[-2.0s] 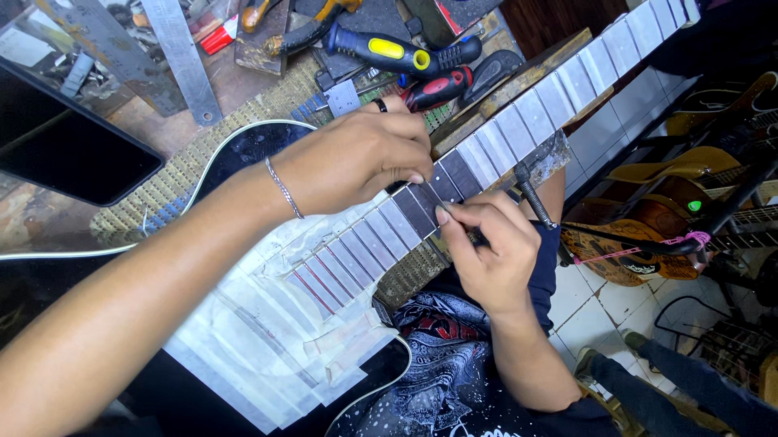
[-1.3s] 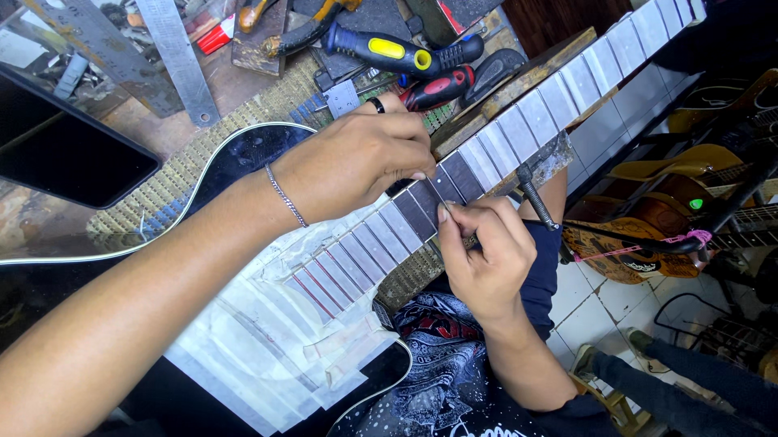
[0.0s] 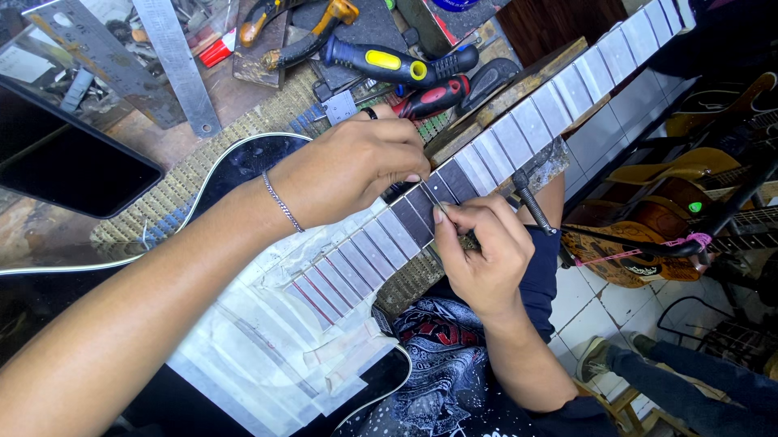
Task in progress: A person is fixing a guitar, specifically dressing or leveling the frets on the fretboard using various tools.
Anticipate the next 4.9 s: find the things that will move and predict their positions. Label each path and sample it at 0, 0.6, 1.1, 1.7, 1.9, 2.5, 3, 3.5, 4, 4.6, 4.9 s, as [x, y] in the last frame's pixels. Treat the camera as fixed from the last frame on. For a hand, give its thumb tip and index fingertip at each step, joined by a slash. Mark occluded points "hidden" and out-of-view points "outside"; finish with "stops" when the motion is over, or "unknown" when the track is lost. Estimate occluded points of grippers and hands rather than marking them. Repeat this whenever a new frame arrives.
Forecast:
left hand: [413, 173]/[422, 181] [412, 173]/[423, 178] [415, 179]/[416, 187] [407, 169]/[418, 180] [403, 175]/[414, 183] [412, 181]/[419, 185] [413, 178]/[416, 191] [415, 182]/[417, 188] [421, 189]/[419, 192] stops

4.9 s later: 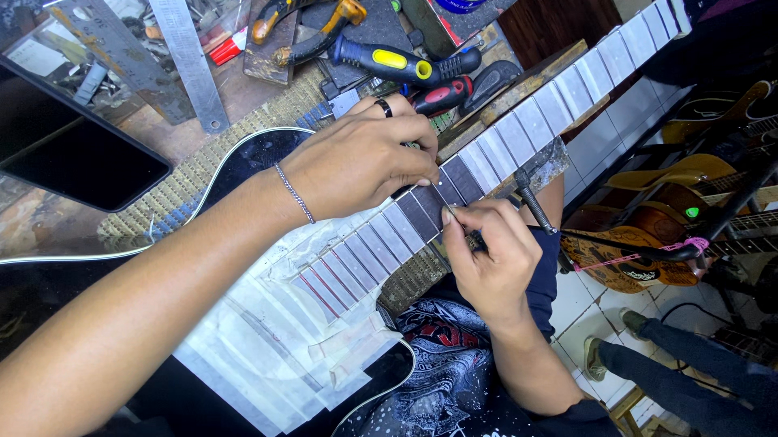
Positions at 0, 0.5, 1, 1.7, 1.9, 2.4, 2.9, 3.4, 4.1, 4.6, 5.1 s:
silver snap-off cutter blade: [440, 199] [448, 203] [446, 207] [450, 212] [452, 213] [452, 212] [453, 212] [453, 213] [458, 212] [461, 134] [437, 145]
left hand: [430, 185]/[429, 184] [438, 183]/[441, 192] [440, 192]/[437, 192] [444, 196]/[439, 203] [443, 192]/[444, 201] [443, 195]/[443, 199] [443, 195]/[445, 202] [444, 197]/[446, 204] [449, 205]/[444, 209] [455, 214]/[460, 159] [460, 202]/[451, 192]
right hand: [449, 212]/[452, 216] [460, 215]/[462, 216] [456, 221]/[460, 222] [456, 227]/[462, 230] [461, 226]/[464, 228] [462, 226]/[465, 230] [464, 227]/[467, 231] [464, 228]/[465, 231] [466, 234]/[469, 230] [497, 193]/[487, 167] [484, 203]/[472, 184]

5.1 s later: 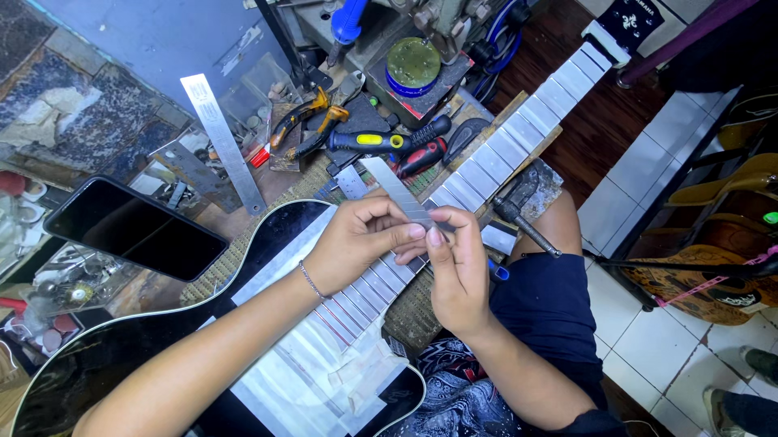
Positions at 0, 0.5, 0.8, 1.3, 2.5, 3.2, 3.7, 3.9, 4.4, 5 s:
silver snap-off cutter blade: [400, 195] [415, 219] [455, 238] [435, 238] [435, 225] [436, 232] [449, 247] [452, 249] [460, 253] [436, 228]
left hand: [427, 236]/[423, 230] [412, 223]/[407, 225] [362, 163]/[366, 178] [407, 215]/[414, 212] [405, 215]/[415, 213] [405, 214]/[417, 214] [407, 215]/[418, 214] [406, 213]/[418, 212] [408, 213]/[418, 211] [412, 210]/[416, 208]
right hand: [443, 233]/[435, 221] [449, 258]/[440, 241] [489, 269]/[479, 254] [464, 261]/[455, 245] [464, 242]/[450, 220] [475, 255]/[443, 222] [496, 279]/[466, 240] [499, 282]/[468, 242] [506, 288]/[478, 251] [464, 253]/[447, 227]

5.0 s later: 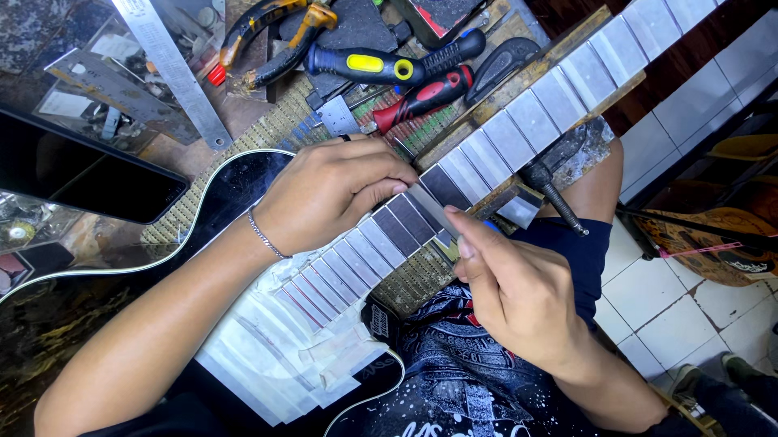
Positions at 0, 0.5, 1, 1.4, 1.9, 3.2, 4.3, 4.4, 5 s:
silver snap-off cutter blade: [438, 215] [436, 218] [436, 224] [451, 239] [468, 251] [428, 215] [421, 207] [422, 204] [427, 202]
left hand: [408, 188]/[415, 182] [407, 190]/[413, 185] [403, 188]/[413, 188] [403, 188]/[413, 188] [404, 187]/[414, 181] [407, 191]/[402, 190] [408, 192]/[405, 190] [409, 192]/[406, 187] [412, 173]/[391, 172]
right hand: [469, 252]/[452, 216] [468, 251]/[451, 215] [478, 267]/[457, 223] [501, 286]/[473, 242] [512, 309]/[483, 263] [449, 248]/[454, 239] [448, 251]/[449, 234] [447, 250]/[450, 223] [454, 242]/[452, 218]

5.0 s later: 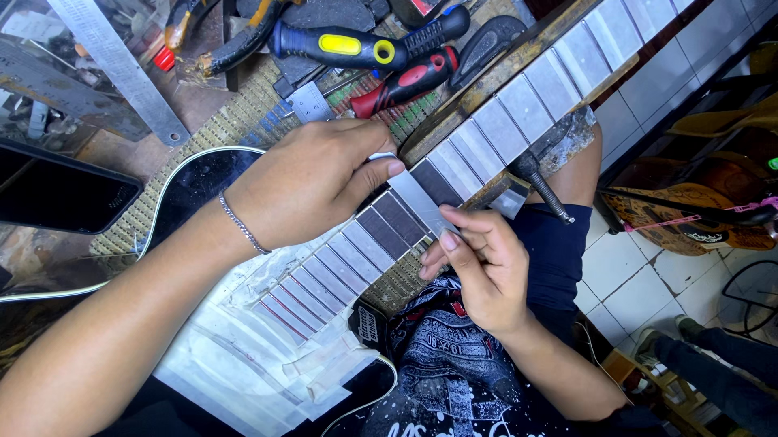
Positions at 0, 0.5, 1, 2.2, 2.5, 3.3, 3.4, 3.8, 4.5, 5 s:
silver snap-off cutter blade: [416, 199] [413, 201] [413, 200] [411, 196] [409, 194] [410, 194] [409, 194] [409, 197] [421, 171] [420, 215]
left hand: [400, 169]/[376, 168] [396, 167]/[361, 179] [399, 167]/[366, 177] [392, 156]/[364, 177] [391, 155]/[364, 174] [390, 155]/[362, 175] [388, 153]/[360, 173] [389, 158]/[366, 178] [378, 124]/[363, 148] [401, 183]/[403, 185]
right hand: [446, 240]/[443, 214] [449, 241]/[442, 217] [445, 244]/[439, 219] [441, 235]/[437, 208] [441, 235]/[436, 208] [443, 233]/[435, 209] [443, 229]/[435, 206] [443, 235]/[435, 209] [451, 253]/[450, 247] [424, 245]/[432, 209]

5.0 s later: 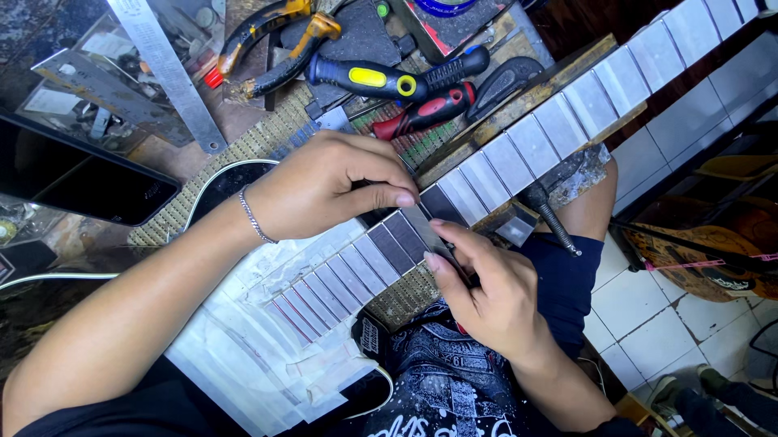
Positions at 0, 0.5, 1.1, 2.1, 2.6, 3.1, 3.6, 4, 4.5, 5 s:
silver snap-off cutter blade: [427, 233] [433, 242] [435, 241] [432, 237] [432, 238] [439, 251] [451, 267] [457, 270] [466, 279] [449, 232]
right hand: [429, 261]/[439, 228] [457, 279]/[448, 237] [465, 275]/[454, 231] [469, 285]/[443, 240] [472, 291]/[446, 244] [475, 307]/[455, 255] [489, 321]/[473, 272] [500, 325]/[475, 278] [490, 326]/[483, 275] [465, 273]/[466, 227]

